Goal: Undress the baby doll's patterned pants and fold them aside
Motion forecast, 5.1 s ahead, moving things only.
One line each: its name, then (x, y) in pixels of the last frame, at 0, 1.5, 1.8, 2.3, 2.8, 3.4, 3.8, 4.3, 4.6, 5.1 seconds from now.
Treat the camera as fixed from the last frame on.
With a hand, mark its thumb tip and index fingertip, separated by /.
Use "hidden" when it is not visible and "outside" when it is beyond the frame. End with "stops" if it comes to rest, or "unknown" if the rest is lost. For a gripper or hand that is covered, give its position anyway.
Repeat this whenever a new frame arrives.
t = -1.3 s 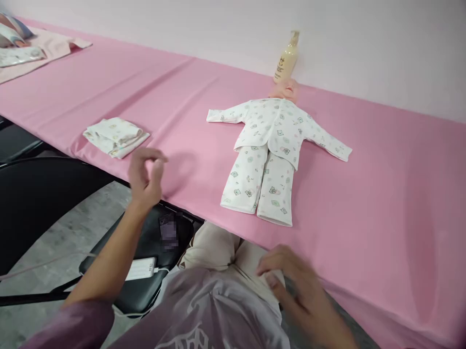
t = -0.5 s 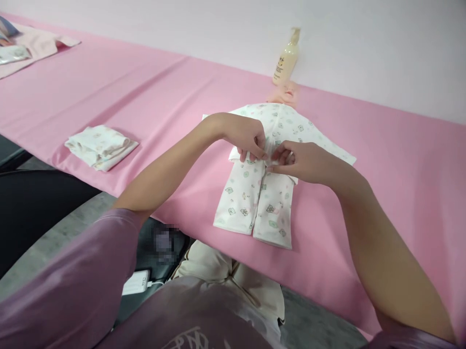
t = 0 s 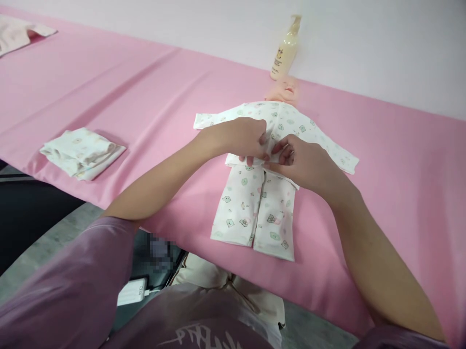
left hand: (264, 159)/(258, 153) (273, 149)/(262, 148) (272, 140)/(267, 138) (274, 136)/(272, 135) (279, 132)/(276, 136) (272, 139)/(269, 136) (288, 113)/(269, 116) (288, 107)/(276, 113) (289, 106)/(280, 113) (282, 115)/(276, 114)
right hand: (265, 165)/(275, 155) (281, 151)/(285, 143) (276, 140)/(276, 134) (275, 136)/(278, 139) (280, 139)/(277, 140) (292, 138)/(297, 146) (288, 117)/(289, 127) (282, 114)/(282, 121) (286, 116)/(288, 122) (287, 120)/(292, 124)

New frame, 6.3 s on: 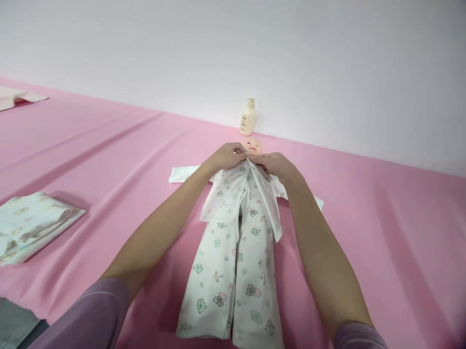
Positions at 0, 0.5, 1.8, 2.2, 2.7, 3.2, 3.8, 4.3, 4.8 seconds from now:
white patterned baby pants: (234, 258) (234, 258) (234, 258) (234, 258) (234, 258) (234, 258) (237, 248) (235, 264) (233, 271)
white patterned baby jacket: (244, 187) (244, 188) (249, 191) (246, 196) stops
left hand: (248, 155)/(247, 157) (245, 157)/(246, 156) (208, 151)/(201, 156) (201, 195)/(191, 182) (168, 192)/(165, 187) (227, 161)/(229, 160) (238, 195)/(227, 169) (232, 228)/(215, 205) (220, 287)/(215, 237)

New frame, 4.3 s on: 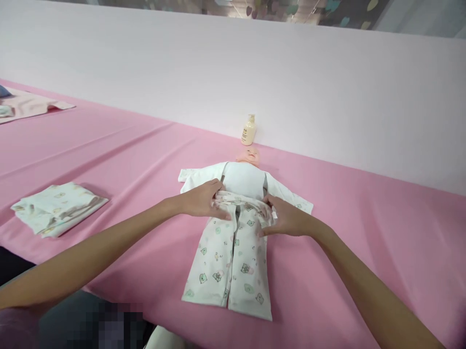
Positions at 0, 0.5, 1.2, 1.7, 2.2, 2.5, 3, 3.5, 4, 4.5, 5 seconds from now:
white patterned baby pants: (233, 252) (230, 263) (230, 273) (227, 298) outside outside hidden hidden hidden hidden hidden
left hand: (232, 216)/(219, 198) (221, 260)/(217, 225) (210, 300)/(216, 248) (186, 290)/(207, 291) outside outside (245, 174)/(221, 164) (274, 103)/(249, 98) (268, 76)/(256, 74) (258, 84)/(252, 84) (312, 74)/(265, 72)
right hand: (256, 232)/(265, 211) (250, 254)/(258, 232) (235, 299)/(248, 268) (261, 309)/(245, 317) outside outside (366, 206)/(358, 201) (348, 108)/(356, 116) (382, 43)/(354, 70) (385, 85)/(392, 111) unknown

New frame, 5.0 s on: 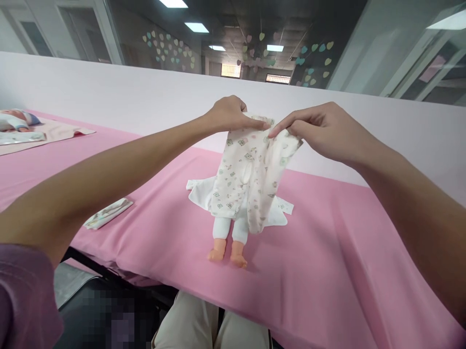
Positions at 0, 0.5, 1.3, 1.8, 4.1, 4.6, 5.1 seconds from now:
white patterned baby pants: (253, 171) (246, 172) (259, 163) (273, 146) hidden (134, 180) (136, 181)
left hand: (265, 126)/(245, 122) (281, 111)/(258, 121) (275, 121)/(281, 120) (256, 200)/(260, 170) unknown
right hand: (282, 127)/(270, 135) (263, 133)/(263, 129) (268, 130)/(272, 119) (272, 96)/(274, 99) (283, 233)/(282, 233) stops

